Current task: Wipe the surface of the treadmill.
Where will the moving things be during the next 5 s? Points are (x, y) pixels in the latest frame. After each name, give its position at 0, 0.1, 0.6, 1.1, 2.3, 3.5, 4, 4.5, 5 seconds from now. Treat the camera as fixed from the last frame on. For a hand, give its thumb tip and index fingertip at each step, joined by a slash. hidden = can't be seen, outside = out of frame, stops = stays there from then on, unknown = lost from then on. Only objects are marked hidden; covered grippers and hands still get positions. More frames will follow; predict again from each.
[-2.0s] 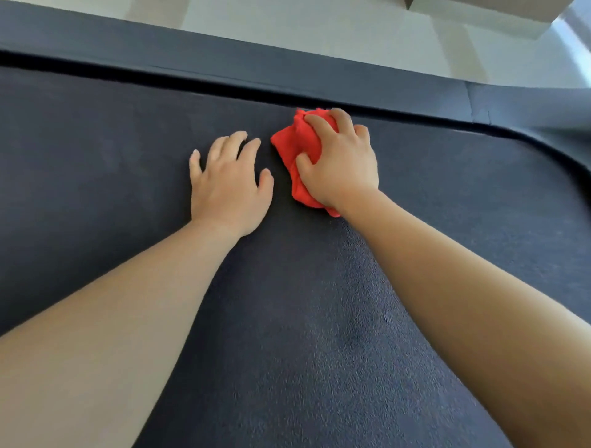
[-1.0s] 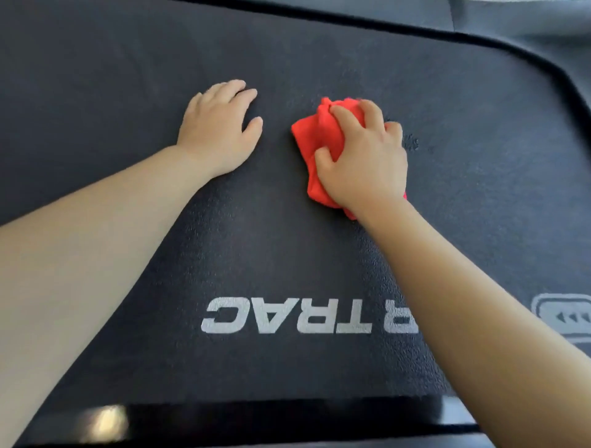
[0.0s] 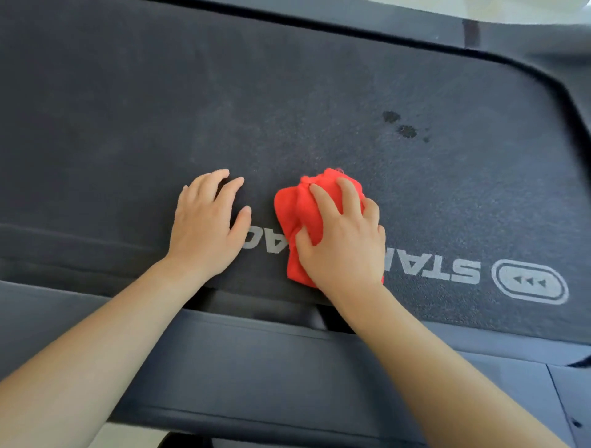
red towel: (319, 222) (350, 220) (388, 183) (391, 102) (427, 157) (487, 211) (533, 273) (550, 223) (575, 242)
left hand: (243, 208)/(237, 181) (263, 206)/(259, 176) (341, 173)/(340, 143) (346, 86)/(343, 64) (380, 161)/(376, 132) (430, 235)/(426, 198) (459, 234)/(457, 197) (491, 245)/(489, 207) (520, 246)/(521, 209)
right hand: (303, 227)/(312, 184) (337, 220)/(348, 179) (380, 177)/(393, 141) (386, 93)/(395, 63) (425, 155)/(432, 123) (483, 208)/(494, 172) (529, 280)/(540, 241) (547, 223)/(566, 189) (574, 238)/(590, 205)

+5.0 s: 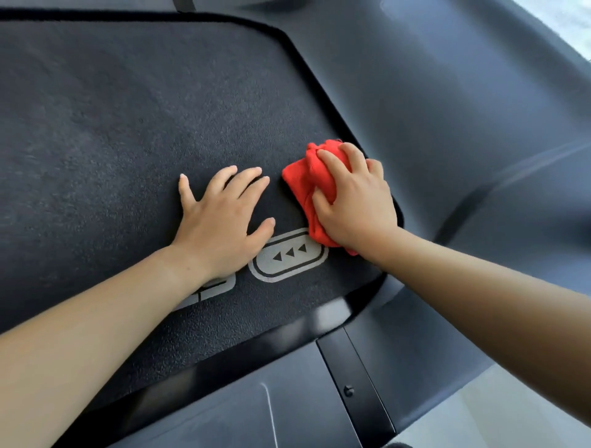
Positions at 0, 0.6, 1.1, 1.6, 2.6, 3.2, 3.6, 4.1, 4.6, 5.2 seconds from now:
red towel: (323, 189) (276, 107) (260, 69) (253, 74) (209, 39) (205, 100) (169, 52) (156, 66) (174, 49) (187, 154)
left hand: (274, 218)/(267, 176) (227, 117)/(229, 91) (223, 109)/(215, 80) (222, 112)/(214, 81) (145, 85)/(144, 60) (137, 80)/(138, 59) (114, 69)/(105, 43) (109, 66)/(105, 41) (108, 68)/(105, 45) (116, 99)/(103, 72)
right hand: (318, 188)/(320, 149) (270, 98)/(271, 66) (256, 59)/(257, 30) (246, 69)/(247, 39) (205, 30)/(208, 5) (191, 97)/(188, 64) (160, 42)/(160, 16) (143, 65)/(137, 34) (166, 40)/(164, 10) (175, 157)/(165, 120)

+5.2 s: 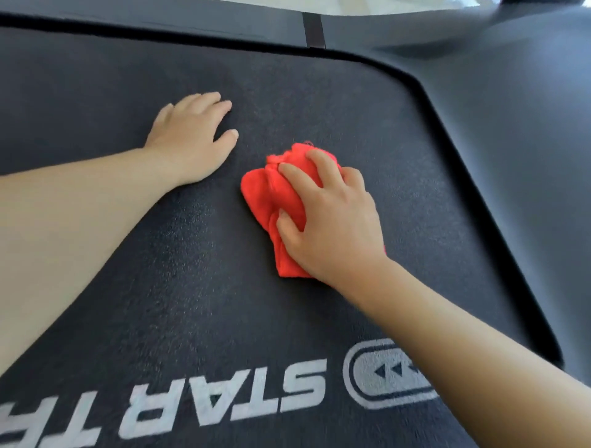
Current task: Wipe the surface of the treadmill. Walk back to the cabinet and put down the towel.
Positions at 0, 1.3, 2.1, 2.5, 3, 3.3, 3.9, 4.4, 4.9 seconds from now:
red towel: (294, 207) outside hidden hidden hidden hidden hidden hidden hidden
right hand: (281, 210)/(280, 166) outside unknown

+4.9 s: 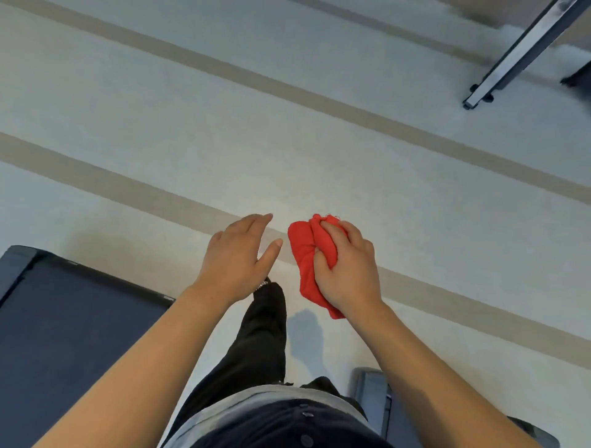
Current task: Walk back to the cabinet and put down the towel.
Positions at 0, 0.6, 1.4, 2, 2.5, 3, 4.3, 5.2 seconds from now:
red towel: (316, 261) (333, 56) outside outside outside outside outside outside
left hand: (278, 239)/(269, 214) (292, 30)/(289, 24) outside outside outside outside outside outside
right hand: (318, 248)/(323, 216) (337, 46)/(342, 27) outside outside outside outside outside outside

